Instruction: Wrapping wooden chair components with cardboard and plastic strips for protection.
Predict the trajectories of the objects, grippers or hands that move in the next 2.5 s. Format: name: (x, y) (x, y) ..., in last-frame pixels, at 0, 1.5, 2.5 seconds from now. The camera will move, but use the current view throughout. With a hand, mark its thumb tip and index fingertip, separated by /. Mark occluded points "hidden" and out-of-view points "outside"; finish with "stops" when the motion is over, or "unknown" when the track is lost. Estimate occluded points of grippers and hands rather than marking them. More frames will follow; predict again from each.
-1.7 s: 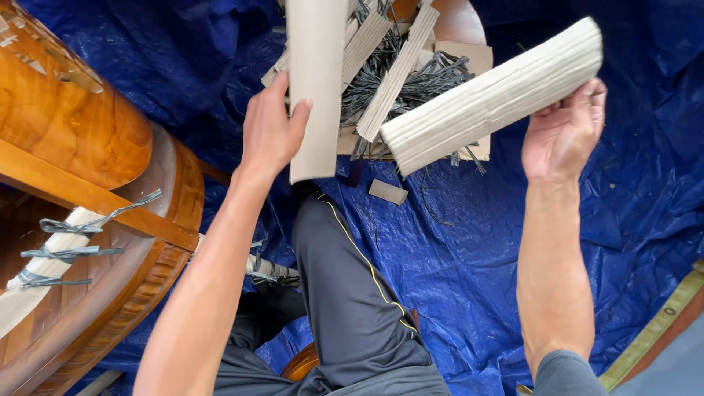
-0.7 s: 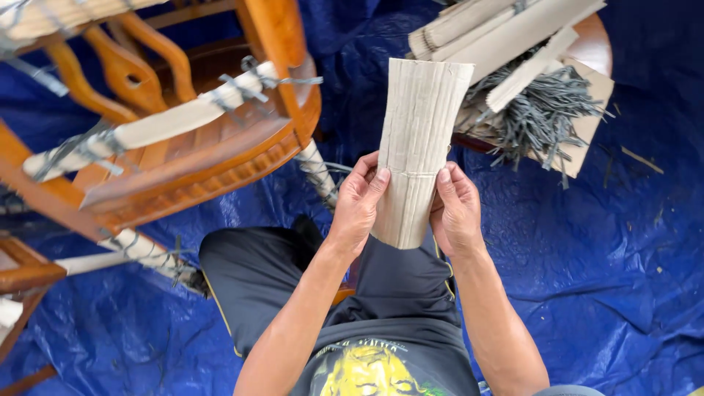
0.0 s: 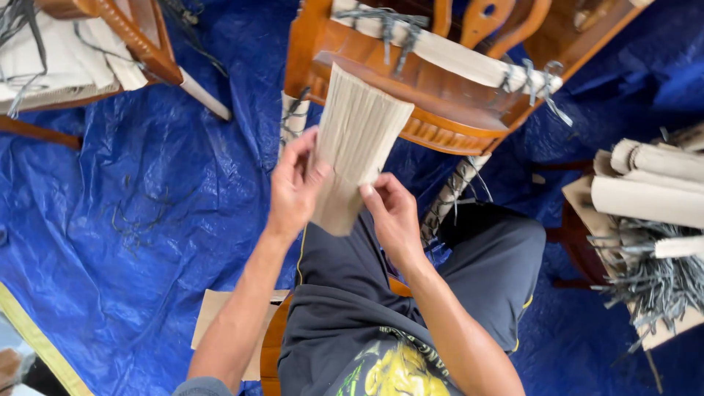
creased corrugated cardboard piece: (354, 148) (299, 8) outside
left hand: (328, 164)/(317, 134) outside outside
right hand: (365, 187)/(364, 190) outside outside

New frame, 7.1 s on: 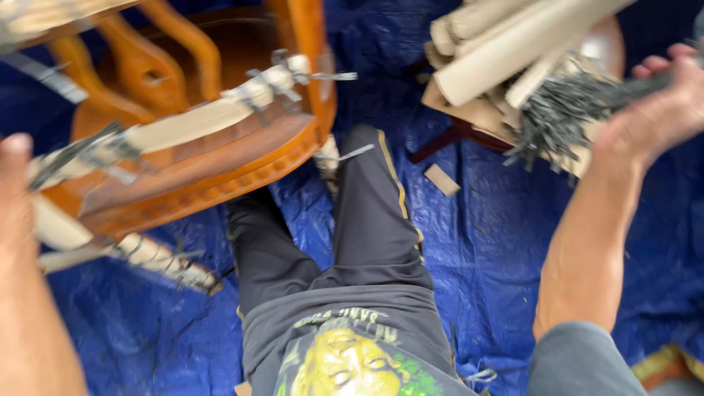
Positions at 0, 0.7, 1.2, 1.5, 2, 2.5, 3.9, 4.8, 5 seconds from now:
creased corrugated cardboard piece: (44, 215) outside (81, 276) (78, 272) outside (57, 289) (12, 183) (31, 142) (35, 142)
bundle of gray plastic strips: (644, 86) (293, 169) (253, 199) (261, 199) (285, 200) (478, 130) (531, 75) stops
single gray plastic strip: hidden hidden hidden (129, 233) (32, 247) (31, 249) (102, 137) (53, 94) (54, 84)
left hand: (26, 127)/outside (43, 250)/outside (80, 254)/(86, 229) (86, 253)/(108, 241) outside outside (24, 159)/outside outside outside
right hand: (688, 66)/(682, 63) (259, 206)/(263, 201) (211, 250)/(211, 239) (221, 248)/(221, 241) (252, 237)/(254, 235) (464, 133)/(464, 127) (116, 148)/(126, 143) (36, 95)/(31, 86) (40, 92)/(39, 79)

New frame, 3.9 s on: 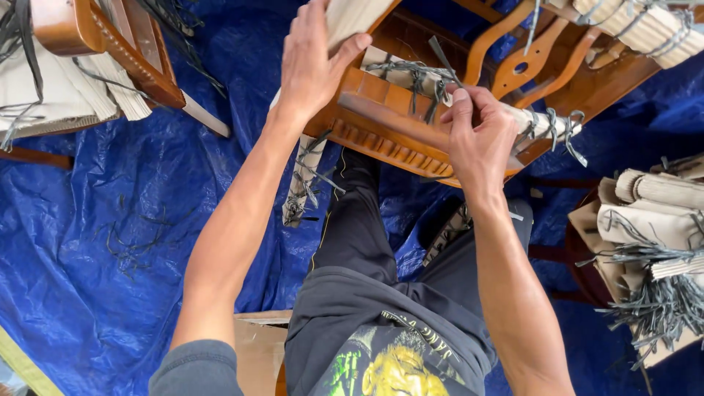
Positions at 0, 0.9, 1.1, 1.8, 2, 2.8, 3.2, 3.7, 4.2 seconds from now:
creased corrugated cardboard piece: (330, 44) (351, 20) (349, 20) (358, 28) (358, 31) (353, 40) (361, 29) stops
single gray plastic strip: (449, 75) (407, 12) (405, 4) hidden hidden hidden outside outside (386, 7)
left hand: (369, 40)/outside outside outside (390, 4)/outside (388, 26)/outside outside outside outside outside
right hand: (459, 91)/(450, 89) (398, 3)/outside (394, 1)/outside outside/(383, 8) outside outside outside/(397, 4) (381, 2)/(404, 17) (387, 7)/(403, 16)

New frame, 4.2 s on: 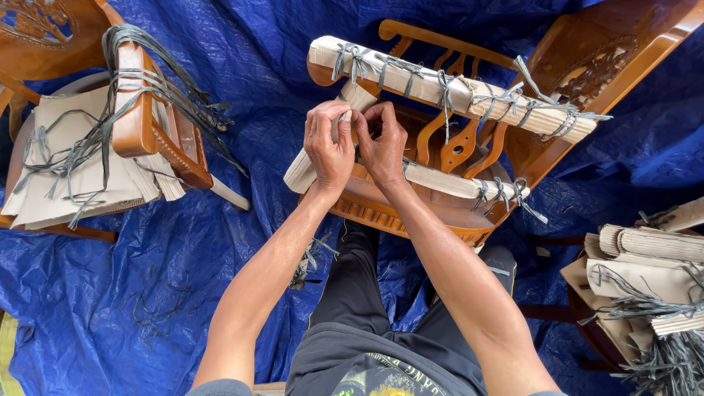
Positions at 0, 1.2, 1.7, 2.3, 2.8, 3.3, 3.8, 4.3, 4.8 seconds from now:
creased corrugated cardboard piece: (328, 139) (326, 132) (328, 128) (328, 128) (328, 128) (328, 128) (332, 126) (336, 125) (331, 123)
single gray plastic strip: (352, 116) (352, 135) (360, 112) (355, 110) (349, 97) (353, 100) (354, 102) (359, 102) (352, 114)
left hand: (348, 112)/(346, 109) (351, 118)/(346, 116) (333, 107)/(333, 104) (344, 114)/(345, 110) (356, 120)/(354, 115) (357, 122)/(347, 108) (358, 125)/(338, 104) (361, 126)/(337, 88) (346, 106)/(349, 101)
right hand: (355, 114)/(368, 119) (357, 119)/(355, 113) (368, 107)/(367, 108) (368, 106)/(361, 104) (358, 112)/(354, 98) (355, 113)/(350, 101) (356, 112)/(347, 103) (366, 104)/(350, 110) (368, 115)/(360, 104)

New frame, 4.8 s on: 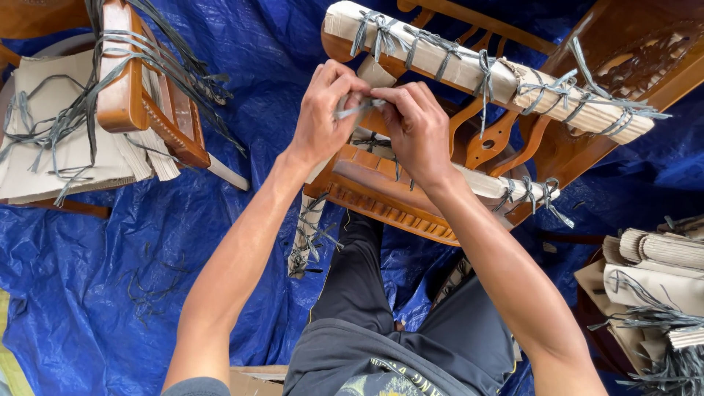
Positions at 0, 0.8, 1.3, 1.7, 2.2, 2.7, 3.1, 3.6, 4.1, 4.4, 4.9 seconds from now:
single gray plastic strip: (366, 105) (377, 90) (372, 94) (379, 97) (374, 90) (369, 87) (366, 82) (388, 79) (374, 87) stops
left hand: (360, 95)/(364, 89) (362, 75)/(362, 79) (338, 70)/(340, 72) (337, 66)/(340, 70) (336, 63)/(339, 67) (336, 63)/(337, 66) (339, 72)/(341, 72) (389, 81)/(389, 69) (366, 100)/(370, 89) stops
right hand: (384, 107)/(377, 94) (389, 100)/(400, 103) (398, 118)/(402, 117) (437, 122)/(436, 128) (387, 108)/(383, 102) (396, 97)/(388, 101) (381, 86)/(382, 86) (380, 97)/(383, 92) (377, 91)/(386, 96) (377, 94)/(389, 100) (378, 104)/(382, 96)

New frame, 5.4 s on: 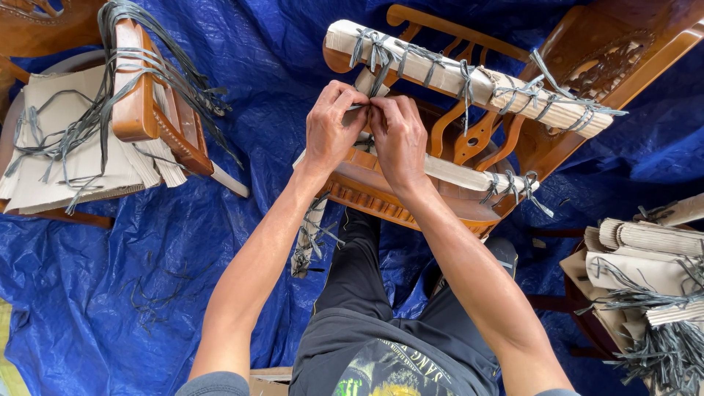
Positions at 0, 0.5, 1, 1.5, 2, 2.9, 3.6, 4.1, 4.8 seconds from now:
creased corrugated cardboard piece: (339, 123) (339, 123) (339, 123) (339, 123) (340, 123) (459, 177) stops
bundle of gray plastic strips: (645, 299) (645, 299) (645, 299) (645, 299) (645, 299) (645, 299) (701, 331) (696, 331) (468, 282)
single gray plastic strip: (370, 97) (369, 98) (371, 98) (374, 102) (378, 108) (378, 108) (378, 108) (378, 108) hidden
left hand: (363, 108)/(363, 101) (365, 113)/(363, 102) (369, 116)/(363, 110) (355, 105)/(350, 101) (359, 127)/(336, 106) (403, 294)/(404, 276) (404, 294)/(403, 276) (405, 293)/(404, 278) (447, 278)/(439, 263)
right hand: (374, 110)/(375, 100) (375, 107)/(372, 114) (376, 103)/(378, 109) (398, 103)/(400, 113) (389, 244)/(389, 246) (649, 350)/(645, 353) (701, 325)/outside outside/(703, 322) (471, 290)/(471, 291)

